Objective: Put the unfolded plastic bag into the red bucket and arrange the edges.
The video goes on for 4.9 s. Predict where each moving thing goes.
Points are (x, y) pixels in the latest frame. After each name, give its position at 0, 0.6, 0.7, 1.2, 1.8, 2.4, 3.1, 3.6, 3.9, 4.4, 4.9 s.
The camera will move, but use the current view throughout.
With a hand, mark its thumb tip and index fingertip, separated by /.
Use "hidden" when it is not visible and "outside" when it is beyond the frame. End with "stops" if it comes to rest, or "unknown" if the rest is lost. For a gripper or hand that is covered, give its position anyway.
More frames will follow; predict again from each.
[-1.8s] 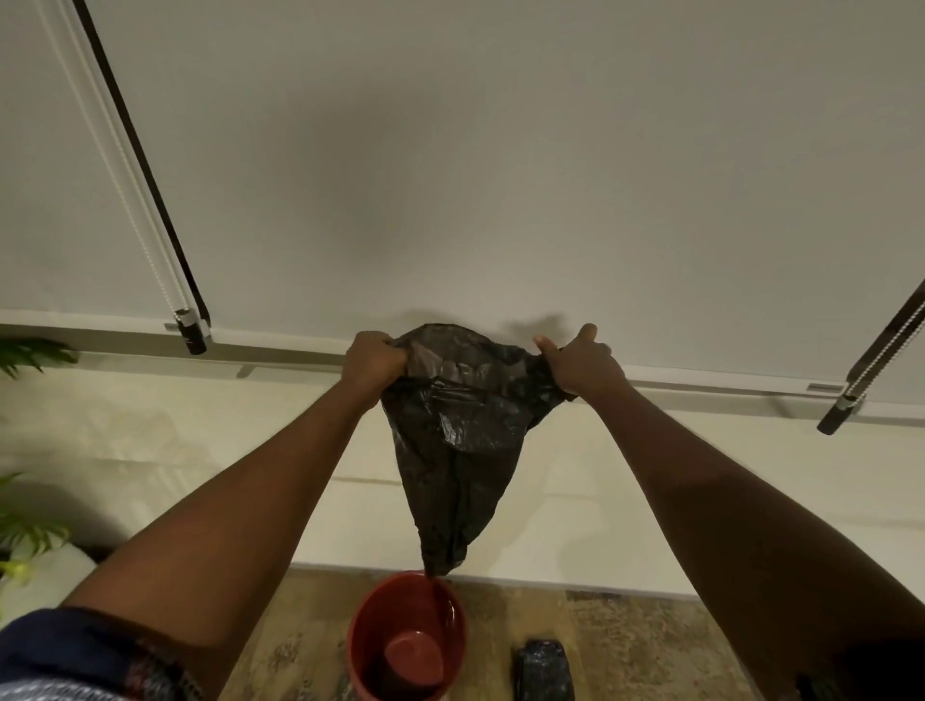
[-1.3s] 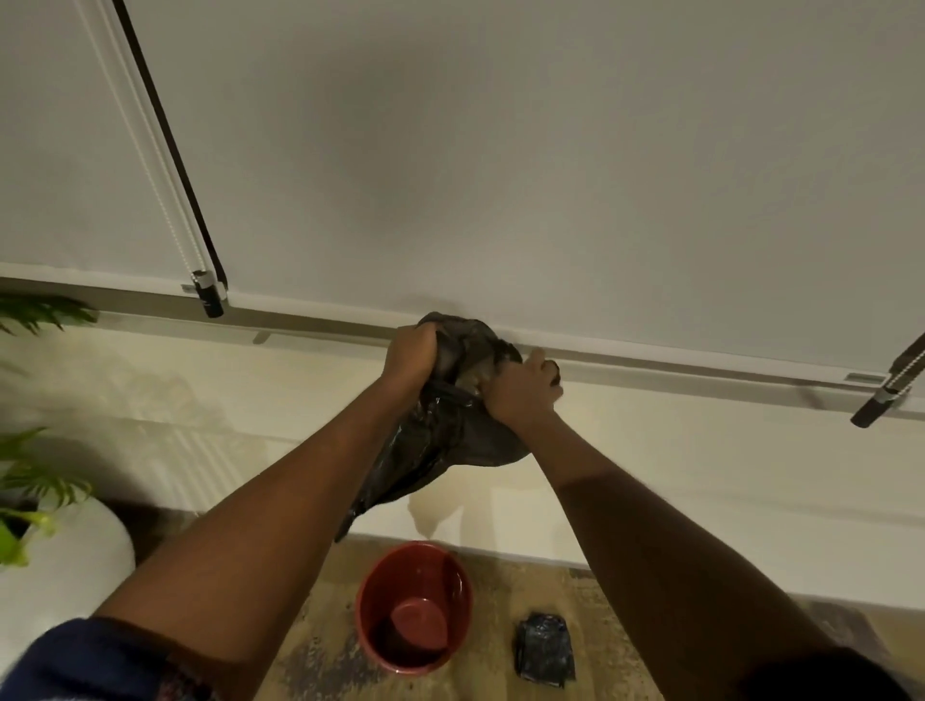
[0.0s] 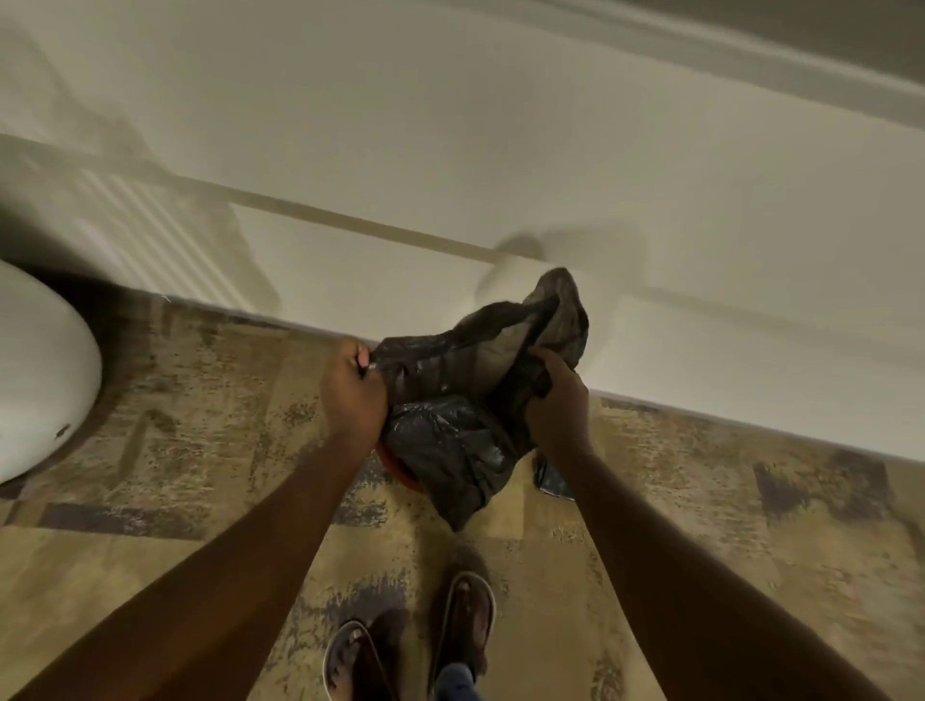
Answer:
black plastic bag: (465, 402) (461, 396) (461, 414) (446, 402) (437, 380) (440, 397) (441, 413) (441, 423) stops
left hand: (363, 377)/(368, 368) (379, 382)/(376, 382) (381, 395)/(381, 396) (368, 386)/(365, 378) (392, 364)/(392, 379) (397, 422)/(390, 415) (419, 463)/(412, 466) (421, 491)/(416, 472) (416, 497)/(413, 493) (399, 504)/(410, 500) (393, 478)/(403, 482)
right hand: (541, 391)/(532, 356) (500, 424)/(517, 372) (497, 435)/(514, 393) (493, 387)/(499, 376) (462, 388)/(467, 373) (483, 392)/(489, 388) (499, 416)/(508, 406) (503, 439)/(507, 446) (496, 455)/(507, 467) (488, 465)/(496, 473) (484, 466)/(500, 469)

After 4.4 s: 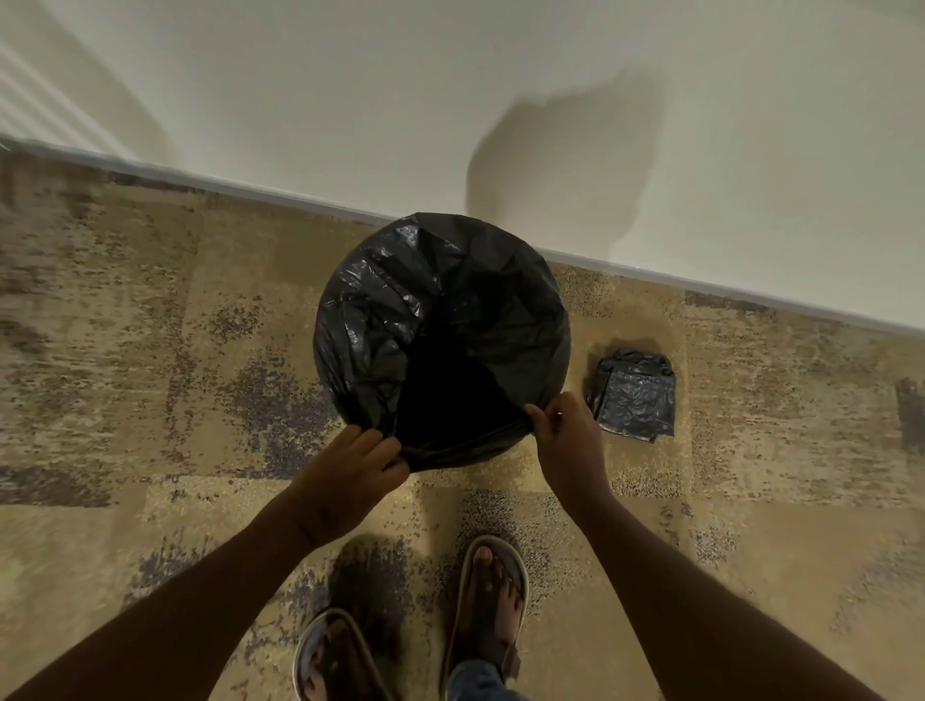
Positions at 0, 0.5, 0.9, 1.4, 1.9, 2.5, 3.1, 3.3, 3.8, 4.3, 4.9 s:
left hand: (373, 478)/(392, 471) (360, 434)/(379, 440) (310, 370)/(326, 380) (311, 381)/(310, 393) (404, 368)/(399, 343) (393, 330)/(397, 328) (347, 263)/(331, 239) (342, 277)/(344, 270) (322, 360)/(287, 372) (342, 364)/(299, 392) (325, 347)/(326, 352)
right hand: (531, 407)/(546, 422) (524, 408)/(552, 413) (517, 410)/(533, 415) (521, 408)/(533, 417) (459, 378)/(451, 348) (475, 314)/(476, 305) (524, 281)/(525, 263) (533, 277)/(535, 272) (547, 328)/(577, 327) (532, 352)/(579, 343) (555, 329)/(556, 334)

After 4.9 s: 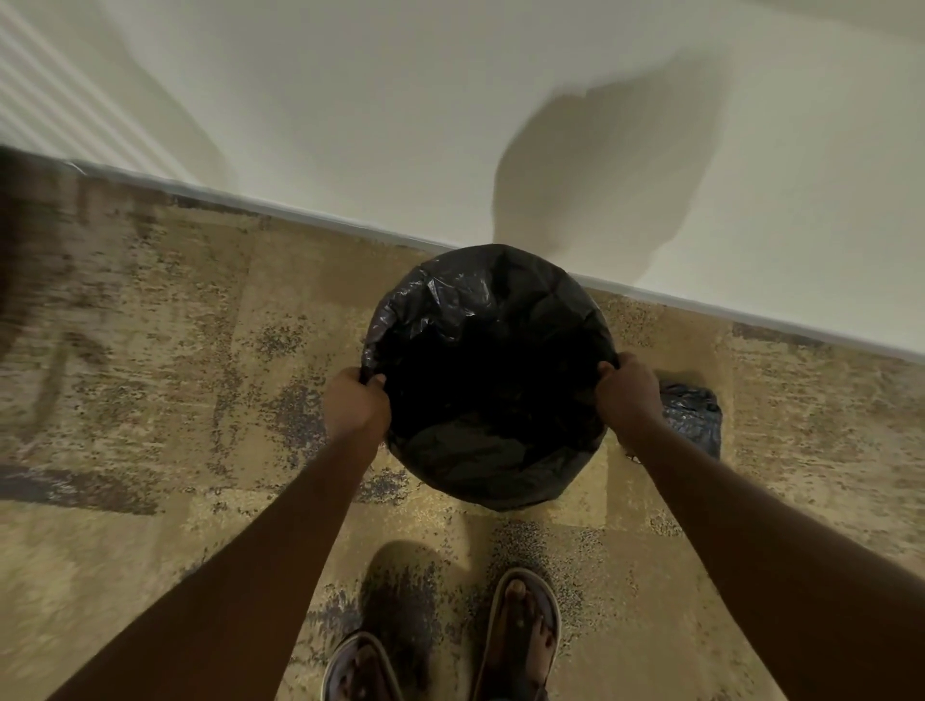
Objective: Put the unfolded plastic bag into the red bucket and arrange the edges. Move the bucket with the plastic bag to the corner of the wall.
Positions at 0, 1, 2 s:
black plastic bag: (488, 376) (176, 316) outside
red bucket: (488, 384) (233, 335) (52, 321)
left hand: (374, 375)/(374, 379) outside/(2, 344) outside
right hand: (604, 364)/(603, 368) (332, 264)/(352, 271) (91, 252)/(112, 259)

